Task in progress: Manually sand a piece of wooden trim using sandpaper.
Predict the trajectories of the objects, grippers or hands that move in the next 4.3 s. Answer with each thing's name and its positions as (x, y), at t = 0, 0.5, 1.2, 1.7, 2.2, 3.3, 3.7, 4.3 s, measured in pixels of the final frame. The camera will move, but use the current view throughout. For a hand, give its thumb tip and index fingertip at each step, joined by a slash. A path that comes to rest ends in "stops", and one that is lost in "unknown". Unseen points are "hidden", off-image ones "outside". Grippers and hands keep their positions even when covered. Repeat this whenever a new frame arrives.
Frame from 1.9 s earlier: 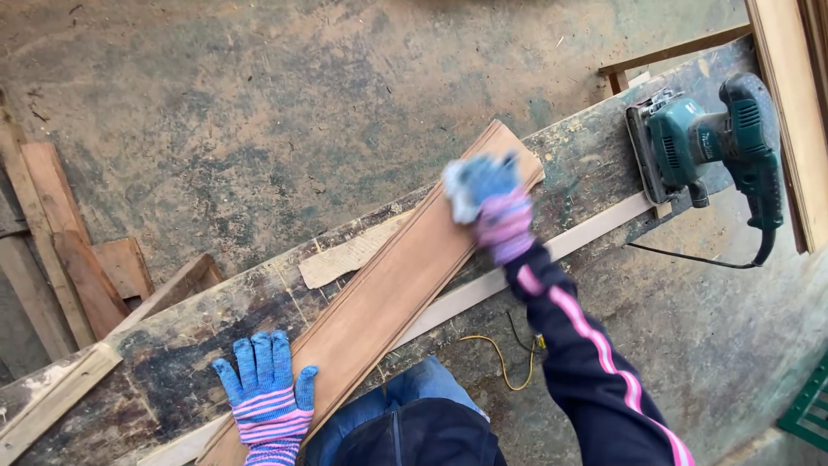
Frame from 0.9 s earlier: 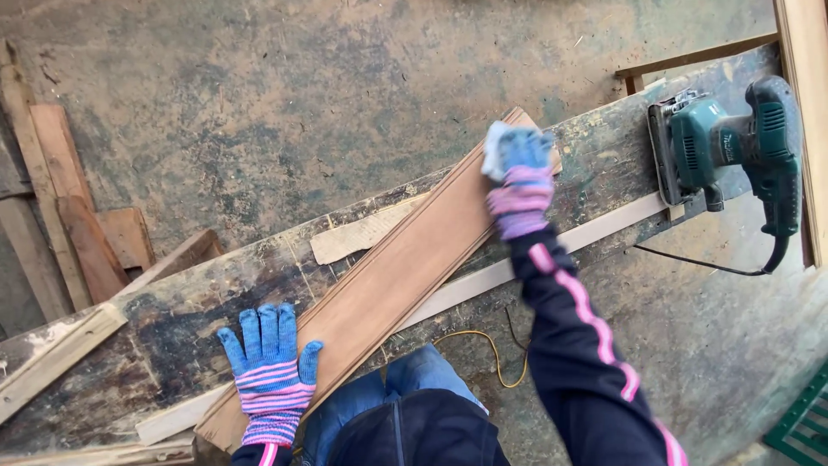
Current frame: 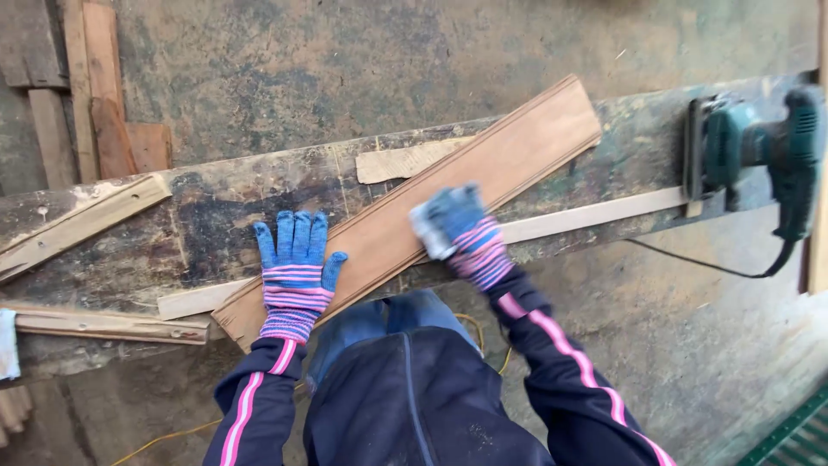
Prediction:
folded pale blue-white sandpaper: (433, 228) (445, 205) (539, 147) (490, 218) (338, 347) (473, 188) (322, 307) (426, 229)
left hand: (343, 259)/(319, 217) (390, 263)/(337, 235) (382, 266)/(326, 246) (372, 297)/(319, 280) (282, 344)/(303, 334) (267, 328)/(281, 323) (254, 333)/(268, 326) (245, 328)/(257, 325)
right hand: (434, 231)/(431, 210) (452, 211)/(436, 186) (542, 155)/(533, 132) (516, 236)/(483, 214) (355, 348)/(319, 349) (479, 200)/(468, 178) (339, 296)/(315, 282) (425, 227)/(420, 209)

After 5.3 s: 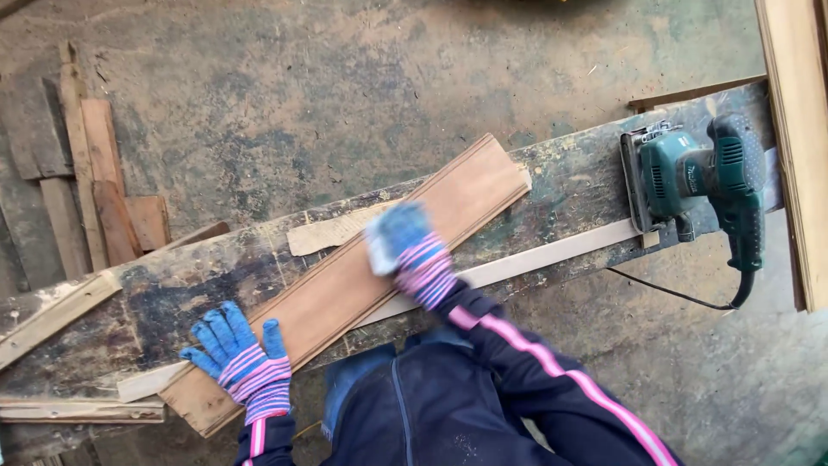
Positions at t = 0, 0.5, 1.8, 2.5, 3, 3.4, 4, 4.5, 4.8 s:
folded pale blue-white sandpaper: (384, 243) (422, 200) (496, 212) (480, 175) (460, 200) (308, 285) (440, 201) (342, 271) (345, 268)
left hand: (276, 320)/(225, 303) (273, 323)/(223, 306) (270, 323)/(220, 309) (266, 327)/(214, 310) (294, 324)/(276, 278) (285, 298)/(279, 251) (275, 307)/(270, 260) (277, 299)/(270, 253) (278, 295)/(270, 251)
right hand: (393, 255)/(383, 215) (426, 219)/(424, 180) (498, 219)/(492, 204) (487, 189)/(478, 170) (459, 216)/(470, 190) (303, 295)/(323, 269) (444, 201)/(466, 198) (341, 289)/(328, 272) (345, 275)/(343, 259)

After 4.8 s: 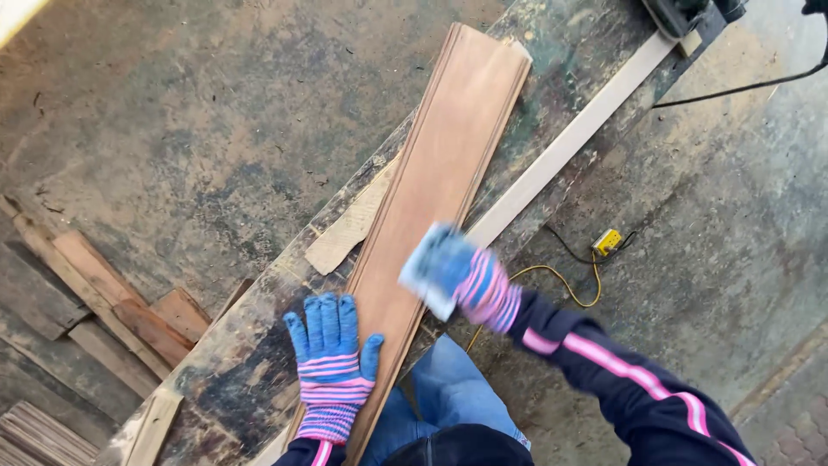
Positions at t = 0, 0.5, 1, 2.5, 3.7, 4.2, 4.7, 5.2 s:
folded pale blue-white sandpaper: (427, 271) (439, 252) (419, 140) (457, 128) (431, 225) (407, 261) (369, 288) (350, 359)
left hand: (378, 336)/(343, 298) (380, 337)/(346, 300) (379, 343)/(344, 301) (368, 341)/(333, 299) (351, 374)/(323, 346) (349, 396)/(341, 382) (346, 413)/(338, 405) (345, 422)/(311, 418)
right hand: (429, 277)/(419, 263) (451, 271)/(430, 246) (425, 152)/(423, 147) (464, 128)/(453, 134) (445, 230)/(440, 216) (403, 278)/(405, 273) (380, 285)/(364, 277) (369, 344)/(339, 350)

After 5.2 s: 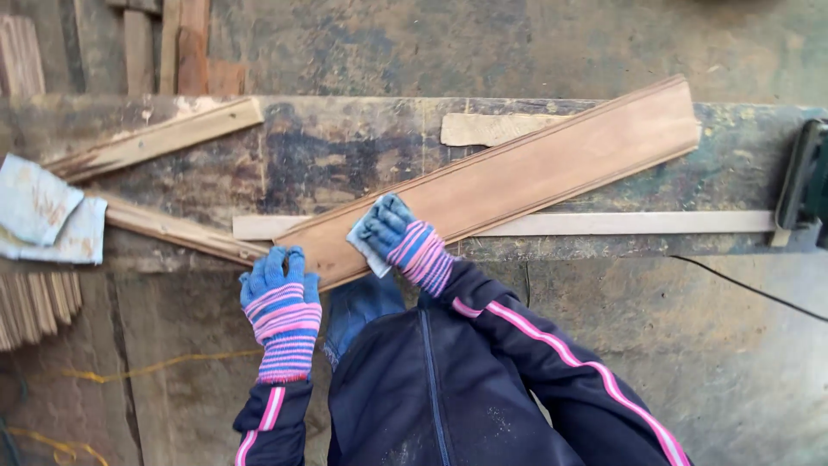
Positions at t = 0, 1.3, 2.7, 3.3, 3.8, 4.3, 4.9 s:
folded pale blue-white sandpaper: (370, 241) (365, 272) (549, 183) (345, 256) (544, 156) (363, 255) (334, 294)
left hand: (317, 279)/(297, 252) (318, 268)/(320, 279) (294, 281)/(294, 280) (319, 270)/(321, 267) (313, 268)/(316, 268) (316, 270)/(320, 271) (331, 267)/(335, 264)
right hand: (390, 244)/(372, 227) (382, 276)/(366, 260) (559, 192)/(542, 180) (365, 257)/(339, 246) (538, 163)/(529, 151) (386, 254)/(364, 238) (352, 295)/(322, 285)

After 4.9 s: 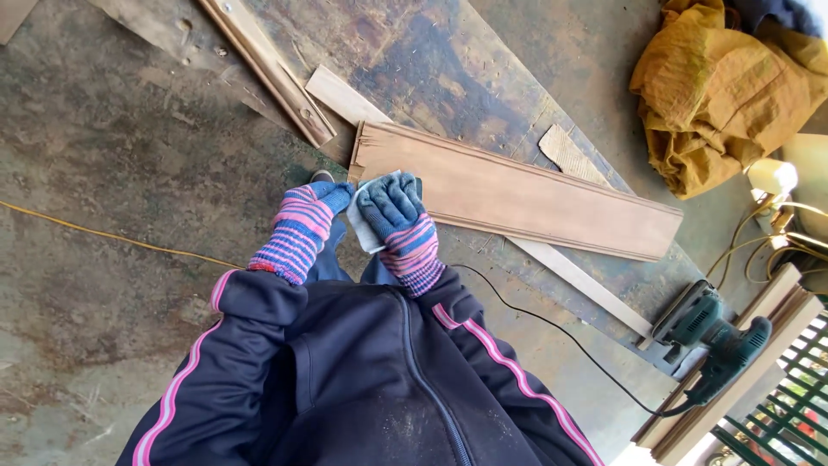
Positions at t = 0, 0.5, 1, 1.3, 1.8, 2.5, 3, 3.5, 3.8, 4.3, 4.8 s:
folded pale blue-white sandpaper: (370, 219) (464, 216) (565, 216) (404, 181) (564, 224) (631, 270) (724, 380) (643, 305) (686, 330) (708, 325) (708, 325)
left hand: (350, 192)/(342, 191) (348, 197)/(343, 200) (327, 203)/(320, 205) (329, 193)/(326, 194) (321, 197)/(315, 195) (448, 217)/(439, 173) (606, 324)/(616, 324) (559, 273)/(564, 267) (580, 303)/(593, 276) (589, 340)/(575, 354) (592, 355)/(565, 349)
right hand: (383, 231)/(368, 202) (469, 231)/(466, 204) (549, 225)/(547, 208) (418, 203)/(418, 166) (545, 238)/(561, 216) (592, 263)/(595, 252) (604, 362)/(637, 337) (592, 367)/(607, 354) (616, 369)/(644, 345) (603, 385)/(615, 370) (584, 425)/(596, 406)

